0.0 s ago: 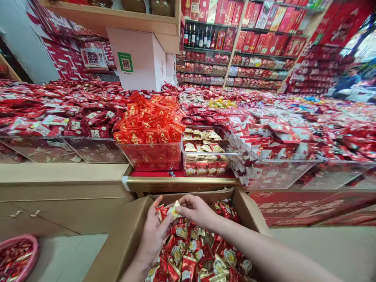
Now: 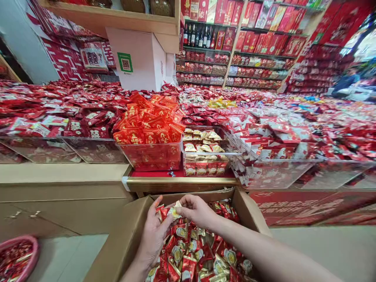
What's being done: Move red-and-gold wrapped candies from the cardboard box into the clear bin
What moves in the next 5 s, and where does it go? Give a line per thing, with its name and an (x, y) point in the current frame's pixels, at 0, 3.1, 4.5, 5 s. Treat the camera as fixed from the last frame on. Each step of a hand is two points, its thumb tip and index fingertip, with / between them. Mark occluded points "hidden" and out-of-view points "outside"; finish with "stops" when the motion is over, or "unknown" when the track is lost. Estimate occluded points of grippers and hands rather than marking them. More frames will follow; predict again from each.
red-and-gold wrapped candy: (173, 211) (187, 148) stops
left hand: (170, 212)/(161, 197) (176, 222)/(176, 222) (180, 229)/(179, 231) unknown
right hand: (176, 211)/(178, 210) (192, 160)/(192, 160) (197, 145)/(195, 147) unknown

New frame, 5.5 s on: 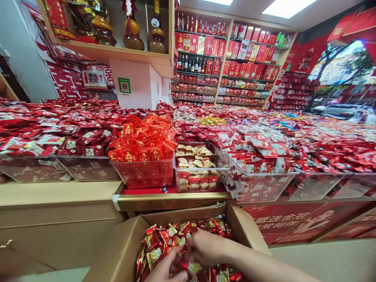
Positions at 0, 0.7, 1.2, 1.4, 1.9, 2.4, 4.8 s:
red-and-gold wrapped candy: (189, 266) (175, 241) (170, 238) (169, 242) (173, 245) (200, 161) hidden
left hand: (188, 273)/(190, 249) (173, 239)/(174, 235) (176, 241)/(171, 228) (178, 243)/(173, 228) (180, 249)/(166, 219) (173, 244)/(172, 231) (160, 251)/(165, 241)
right hand: (193, 259)/(191, 260) (180, 241)/(185, 243) (177, 242)/(178, 239) (177, 244)/(175, 238) (178, 247)/(179, 242) (197, 159)/(196, 159) (198, 254)/(189, 239)

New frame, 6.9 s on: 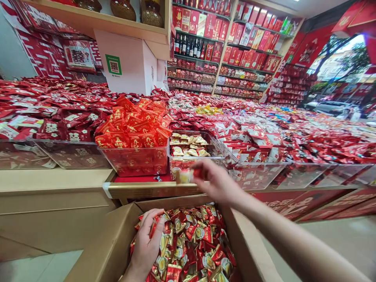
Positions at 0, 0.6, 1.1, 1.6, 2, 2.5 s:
red-and-gold wrapped candy: (185, 176) (195, 152) hidden hidden hidden hidden
red-and-gold wrapped candy: (155, 225) (157, 222) (158, 224) (160, 231) (165, 222) (164, 216)
left hand: (161, 220)/(163, 213) (162, 223)/(164, 217) (164, 224)/(167, 220) (154, 211)/(152, 203) (167, 213)/(166, 209) (168, 219)/(168, 211)
right hand: (194, 180)/(191, 171) (202, 158)/(198, 159) (202, 158)/(201, 163) (164, 229)/(164, 213) (170, 217)/(174, 223) (168, 221)/(175, 218)

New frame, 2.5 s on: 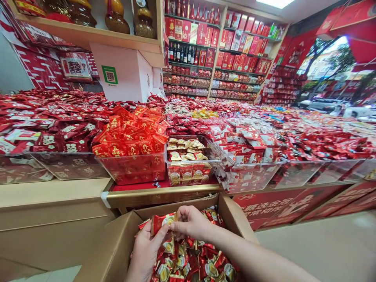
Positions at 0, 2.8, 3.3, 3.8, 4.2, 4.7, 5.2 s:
red-and-gold wrapped candy: (164, 223) (196, 159) hidden hidden hidden hidden hidden
red-and-gold wrapped candy: hidden hidden hidden hidden (180, 222) (176, 233) (173, 228)
left hand: (168, 226)/(168, 218) outside/(179, 269) unknown
right hand: (168, 228)/(175, 225) (198, 167)/(204, 167) outside/(198, 281) (196, 269)/(183, 259) (181, 232)/(179, 214) (183, 244)/(179, 234) (177, 226)/(182, 224)

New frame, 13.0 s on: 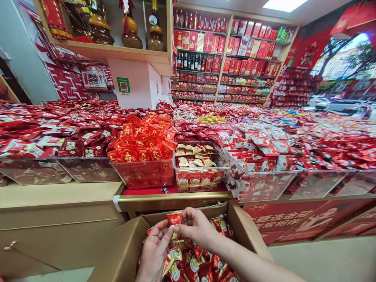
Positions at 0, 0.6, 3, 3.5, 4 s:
red-and-gold wrapped candy: (175, 222) (160, 231) hidden hidden hidden
left hand: (172, 226)/(170, 219) (152, 224)/(167, 212) unknown
right hand: (172, 230)/(179, 224) (170, 248)/(166, 245) unknown

